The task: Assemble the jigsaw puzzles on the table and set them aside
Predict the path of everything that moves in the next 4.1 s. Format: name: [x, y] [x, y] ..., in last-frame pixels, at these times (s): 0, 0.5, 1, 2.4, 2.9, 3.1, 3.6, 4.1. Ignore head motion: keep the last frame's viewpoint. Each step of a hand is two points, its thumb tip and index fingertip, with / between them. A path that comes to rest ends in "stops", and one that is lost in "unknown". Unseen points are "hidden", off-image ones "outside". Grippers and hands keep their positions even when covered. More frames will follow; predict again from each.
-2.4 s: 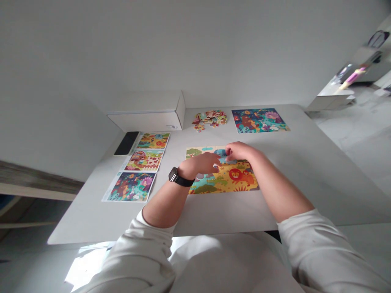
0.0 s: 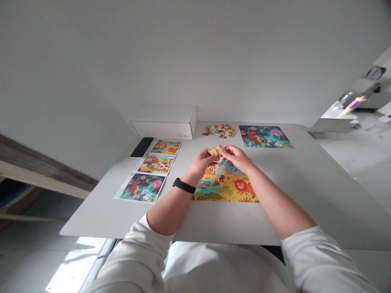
yellow-orange puzzle piece: [216, 152] [218, 155] [219, 155] [217, 164] [218, 168] stops
left hand: [220, 155]/[213, 155] [216, 152]/[212, 154] [216, 153]/[212, 155] [213, 164]/[213, 161] [212, 170]/[215, 164] [212, 170]/[216, 164] [216, 173]/[219, 165] [215, 173]/[218, 165]
right hand: [220, 154]/[222, 153] [221, 154]/[223, 155] [221, 153]/[223, 152] [223, 168]/[222, 166] [224, 168]/[222, 162] [223, 171]/[221, 167] stops

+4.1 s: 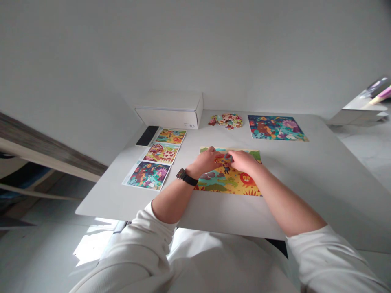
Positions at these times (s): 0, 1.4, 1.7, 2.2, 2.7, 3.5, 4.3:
yellow safari animal puzzle: [229, 171] [227, 169] [231, 168] [273, 165] [278, 157] [282, 154] [291, 155]
left hand: [220, 164]/[223, 157] [206, 183]/[212, 168] [212, 180]/[218, 167] [257, 178]/[258, 164] [266, 171]/[265, 158] [263, 164]/[267, 154] [219, 121]/[220, 116]
right hand: [231, 163]/[227, 158] [242, 183]/[240, 173] [245, 182]/[246, 173] [288, 177]/[290, 173] [293, 167]/[294, 162] [296, 162]/[295, 156] [235, 124]/[235, 116]

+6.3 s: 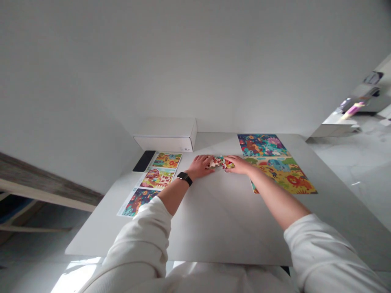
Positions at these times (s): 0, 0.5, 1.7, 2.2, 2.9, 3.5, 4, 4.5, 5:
mint green puzzle piece: hidden hidden [196, 159] [196, 159] [209, 165] [222, 171] stops
left hand: [214, 170]/[214, 157] [208, 166]/[211, 154] [214, 175]/[216, 165] [203, 170]/[201, 162] [200, 165]/[196, 156] [219, 173]/[215, 167] [220, 174]/[215, 168] [220, 174]/[221, 173] [219, 173]/[216, 169]
right hand: [226, 170]/[222, 158] [231, 165]/[225, 156] [228, 174]/[225, 170] [229, 176]/[226, 172] [229, 176]/[225, 172] [224, 175]/[222, 166] [223, 178]/[221, 167] [225, 176]/[222, 168] [227, 173]/[225, 167]

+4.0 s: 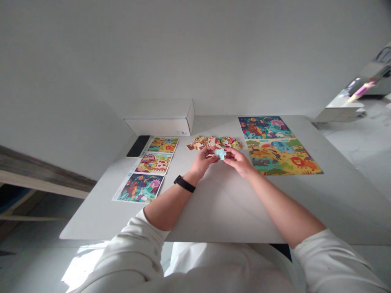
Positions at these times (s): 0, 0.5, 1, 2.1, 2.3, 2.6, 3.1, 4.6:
left hand: [220, 156]/[214, 151] [220, 155]/[221, 156] [219, 156]/[216, 152] [218, 166]/[222, 163] [218, 165]/[222, 163] [218, 165]/[222, 164] [213, 161]/[218, 158] [212, 151]/[211, 144]
right hand: [223, 160]/[220, 149] [225, 158]/[222, 150] [227, 156]/[225, 150] [232, 157]/[227, 153] [235, 152]/[232, 146] [236, 148]/[232, 141] [233, 149]/[228, 146] [227, 146]/[229, 143]

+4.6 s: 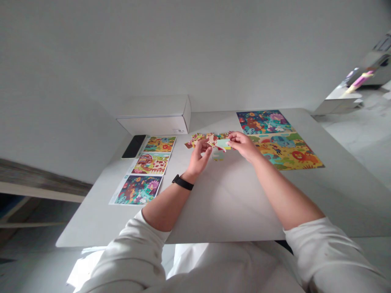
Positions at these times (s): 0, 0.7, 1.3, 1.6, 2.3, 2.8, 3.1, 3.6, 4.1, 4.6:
mint green puzzle piece: [223, 144] [208, 146] [208, 153] [211, 153] [212, 155] [212, 154] [212, 155] [210, 157] stops
left hand: [211, 149]/[209, 142] [206, 148]/[202, 142] [204, 154]/[206, 149] [206, 157]/[208, 155] [210, 159]/[215, 156] [210, 159]/[215, 159] [212, 159]/[214, 158] [211, 159]/[212, 160] [214, 159]/[216, 152] [213, 160]/[215, 151]
right hand: [226, 143]/[229, 140] [227, 153]/[224, 150] [225, 160]/[221, 155] [226, 155]/[222, 154] [225, 160]/[220, 159] [224, 161]/[219, 160] [223, 162]/[216, 160] [224, 156]/[220, 156] [236, 150]/[233, 147] [238, 149]/[238, 144]

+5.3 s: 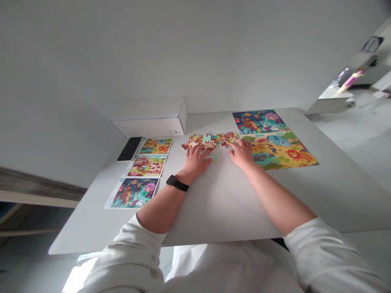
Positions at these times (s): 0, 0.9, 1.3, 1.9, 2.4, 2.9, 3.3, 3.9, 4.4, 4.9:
mint green puzzle piece: hidden hidden hidden [216, 135] [224, 153] [217, 152] [217, 152] [218, 152] [219, 157] [220, 157]
left hand: [210, 159]/[210, 151] [206, 156]/[205, 148] [202, 156]/[204, 148] [193, 149]/[196, 139] [213, 152]/[210, 144] [215, 154]/[208, 148] [215, 155]/[209, 150] [209, 156]/[210, 149] [210, 162]/[214, 159] [211, 162]/[215, 160]
right hand: [230, 150]/[228, 145] [211, 156]/[207, 148] [217, 145]/[215, 138] [213, 138]/[211, 137] [225, 150]/[227, 145] [222, 153]/[223, 150] [224, 152]/[224, 147] [229, 156]/[223, 153] [226, 161]/[221, 159] [226, 161]/[220, 160]

